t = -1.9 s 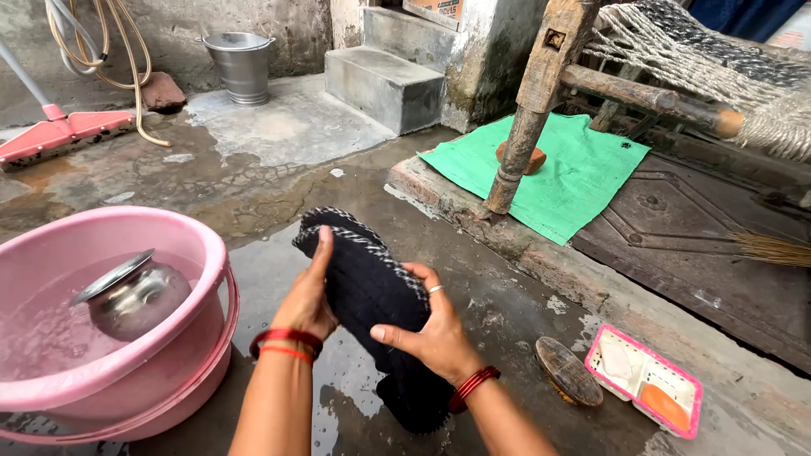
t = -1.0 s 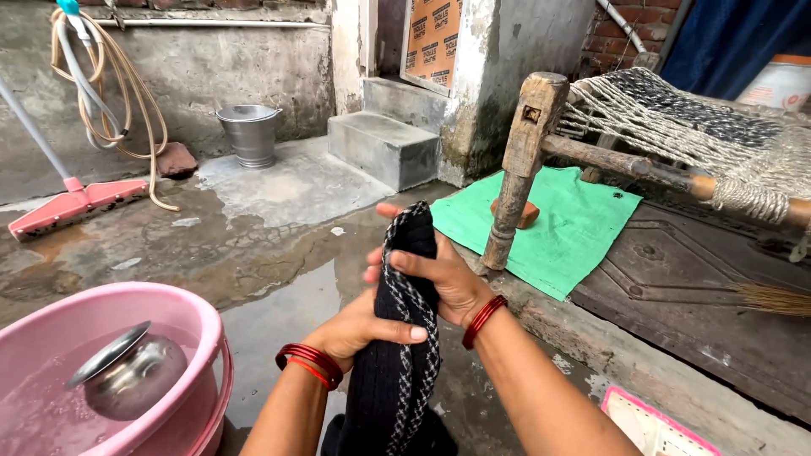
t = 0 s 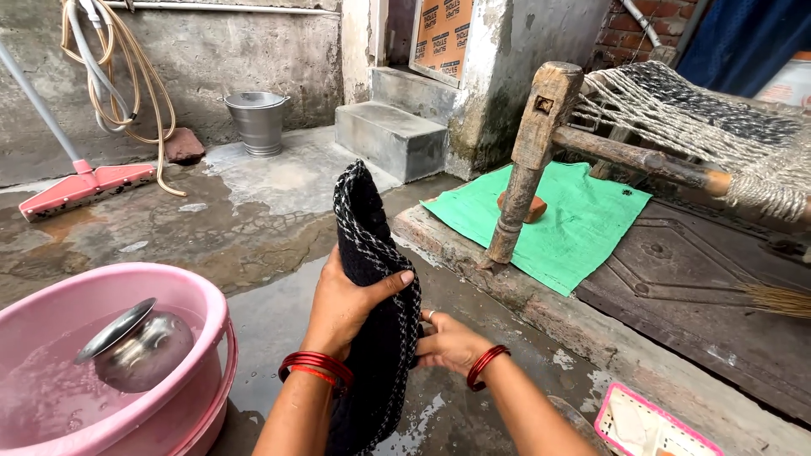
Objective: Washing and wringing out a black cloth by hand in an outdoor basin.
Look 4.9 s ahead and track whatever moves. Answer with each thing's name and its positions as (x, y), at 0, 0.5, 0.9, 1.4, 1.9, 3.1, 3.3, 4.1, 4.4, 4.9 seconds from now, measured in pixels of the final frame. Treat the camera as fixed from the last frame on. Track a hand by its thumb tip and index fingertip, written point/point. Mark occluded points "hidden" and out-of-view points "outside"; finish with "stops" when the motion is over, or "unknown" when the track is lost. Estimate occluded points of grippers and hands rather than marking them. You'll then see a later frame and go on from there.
black cloth mat with white patterned trim: (378, 314) (387, 319) (371, 311) (405, 318) (399, 316) (370, 295) (347, 273) (375, 290) stops
left hand: (411, 276)/(382, 245) (421, 283)/(392, 250) (387, 260)/(370, 234) (425, 379)/(370, 281) (425, 365)/(386, 289) (394, 328)/(377, 276) (376, 310)/(353, 266) (404, 324)/(381, 272) stops
right hand: (411, 348)/(405, 318) (405, 288)/(398, 280) (360, 317)/(391, 251) (412, 270)/(420, 259) (392, 279)/(391, 261) (403, 297)/(422, 258) (335, 399)/(393, 296) (363, 369)/(389, 316) stops

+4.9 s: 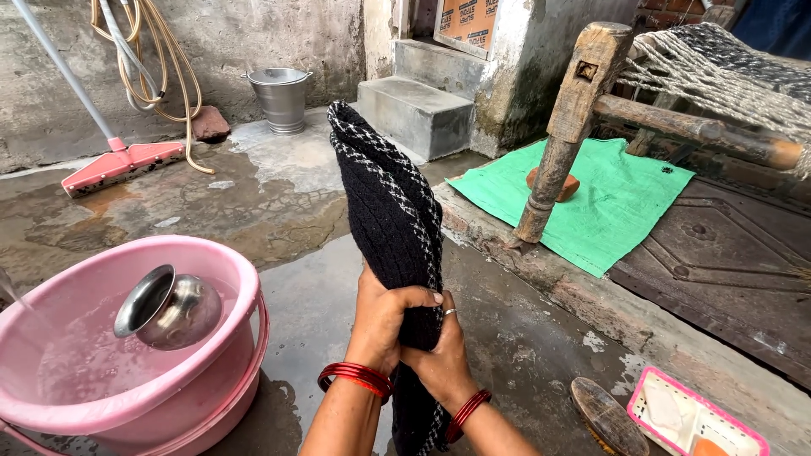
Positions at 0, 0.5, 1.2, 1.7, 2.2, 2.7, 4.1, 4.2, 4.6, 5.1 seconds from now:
black cloth mat with white patterned trim: (405, 266) (405, 265) (420, 245) (407, 273) (372, 271) (381, 282) (370, 284) (372, 283) (366, 284) (351, 304)
left hand: (435, 301)/(408, 245) (436, 299)/(412, 246) (455, 386)/(420, 294) (452, 372)/(411, 288) (430, 316)/(410, 289) (445, 322)/(440, 300) (420, 326)/(410, 290) (421, 326)/(410, 288) (423, 310)/(406, 282) (406, 311)/(381, 295)
right hand: (395, 343)/(420, 291) (395, 342)/(418, 293) (410, 309)/(433, 245) (406, 337)/(422, 264) (393, 392)/(436, 271) (426, 342)/(447, 286) (418, 399)/(446, 288) (416, 390)/(449, 284) (413, 353)/(433, 312) (407, 368)/(436, 323)

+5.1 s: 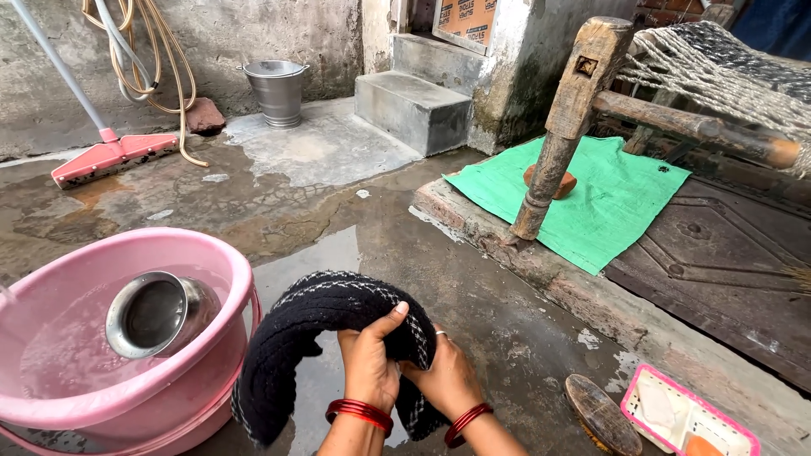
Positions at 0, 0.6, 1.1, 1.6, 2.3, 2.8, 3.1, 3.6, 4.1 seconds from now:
black cloth mat with white patterned trim: (345, 301) (377, 300) (348, 289) (330, 299) (311, 307) (372, 323) (374, 310) (367, 315) (367, 316)
left hand: (400, 309)/(376, 293) (397, 310)/(390, 291) (368, 292)/(355, 278) (383, 301)/(362, 290) (355, 297)/(330, 294) (374, 319)/(376, 309) (396, 322)/(393, 304) (393, 324)/(384, 308) (397, 330)/(387, 313)
right hand: (401, 366)/(431, 321) (473, 318)/(429, 340) (403, 382)/(413, 341) (416, 382)/(432, 366) (438, 345)/(465, 338) (494, 285)/(477, 283) (476, 284)/(462, 295) (461, 306)/(461, 319) (457, 313)/(456, 323)

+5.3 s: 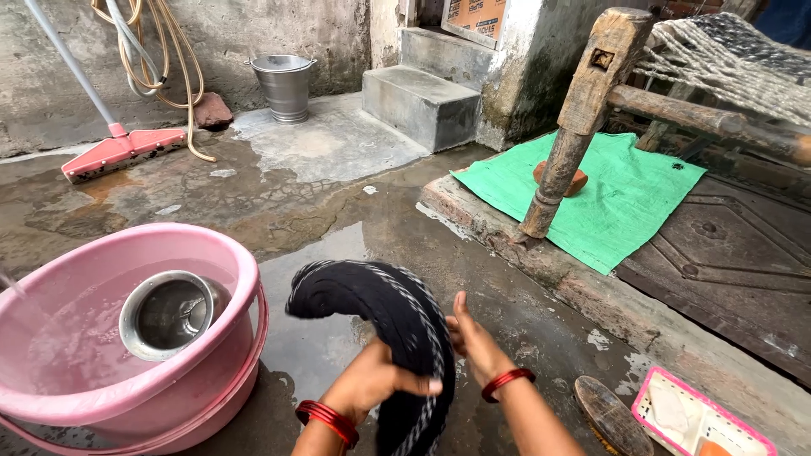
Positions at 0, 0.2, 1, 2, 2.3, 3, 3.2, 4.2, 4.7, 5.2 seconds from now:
black cloth mat with white patterned trim: (405, 329) (435, 353) (418, 341) (451, 308) (439, 315) (440, 318) (445, 321) (440, 327) (391, 300) (412, 302)
left hand: (436, 392)/(432, 340) (441, 449)/(453, 383) (394, 299)/(411, 285) (490, 326)/(445, 275) (473, 336)/(421, 263) (482, 318)/(413, 269) (474, 338)/(458, 295) (459, 356)/(463, 315) (398, 258)/(370, 241) (428, 301)/(413, 266)
right hand: (465, 296)/(444, 319) (479, 284)/(401, 314) (450, 322)/(415, 325) (440, 261)/(438, 249) (443, 274)/(434, 256) (403, 253)/(447, 208) (419, 256)/(429, 240) (398, 277)/(409, 235) (392, 361)/(424, 256) (402, 351)/(433, 273)

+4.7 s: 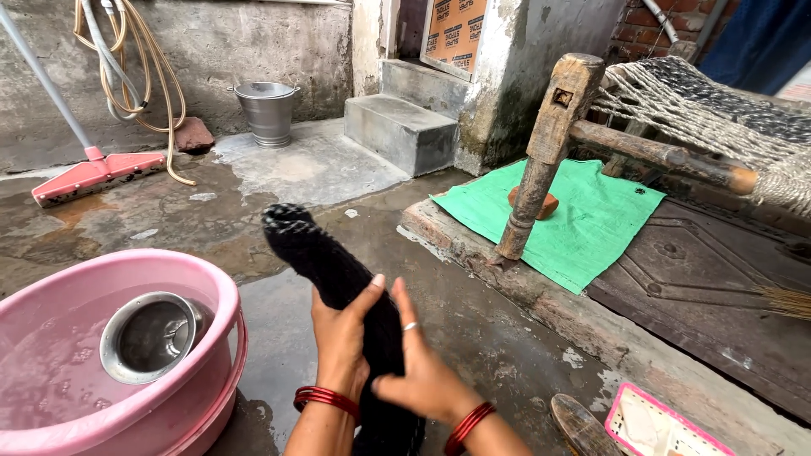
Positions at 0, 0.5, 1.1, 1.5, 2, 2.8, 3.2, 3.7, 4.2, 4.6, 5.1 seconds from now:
black cloth mat with white patterned trim: (374, 323) (394, 325) (394, 331) (394, 333) (401, 318) (426, 293) (432, 294) (421, 296) (405, 296) (355, 297) (355, 295)
left hand: (380, 281)/(353, 265) (410, 323)/(394, 289) (394, 335)/(401, 303) (398, 339)/(409, 309) (408, 346)/(363, 270) (444, 387)/(385, 303) (446, 401)/(443, 365) (443, 407)/(440, 356) (432, 406)/(433, 367) (396, 359)/(380, 307) (404, 346)/(388, 306)
right hand: (375, 383)/(406, 279) (384, 373)/(414, 295) (388, 378)/(406, 322) (391, 389)/(394, 326) (385, 345)/(415, 305) (396, 321)/(420, 290) (408, 326)/(420, 300) (404, 337)/(410, 300) (382, 341)/(396, 290) (387, 398)/(413, 290) (360, 425)/(416, 296)

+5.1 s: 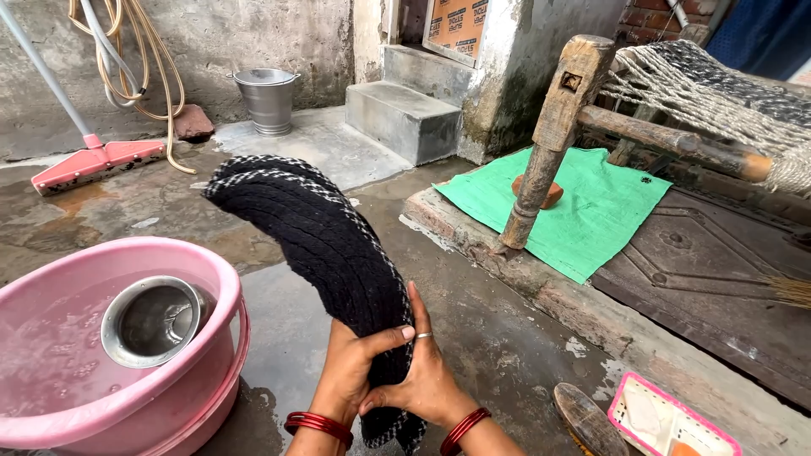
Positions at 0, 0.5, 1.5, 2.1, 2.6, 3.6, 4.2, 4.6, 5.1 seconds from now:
black cloth mat with white patterned trim: (357, 281) (375, 292) (382, 308) (401, 321) (377, 331) (340, 308) (373, 316) (375, 319) (391, 321)
left hand: (406, 333)/(391, 292) (416, 353)/(406, 311) (404, 337)/(396, 298) (414, 397)/(418, 329) (429, 393)/(419, 337) (424, 330)/(404, 317) (431, 342)/(415, 324) (426, 343)/(410, 325) (419, 362)/(418, 327)
right hand: (361, 410)/(419, 283) (383, 385)/(402, 344) (376, 379)/(388, 349) (388, 357)/(396, 331) (411, 333)/(398, 294) (399, 393)/(446, 310) (404, 396)/(447, 331) (404, 398)/(430, 338) (411, 374)/(434, 325)

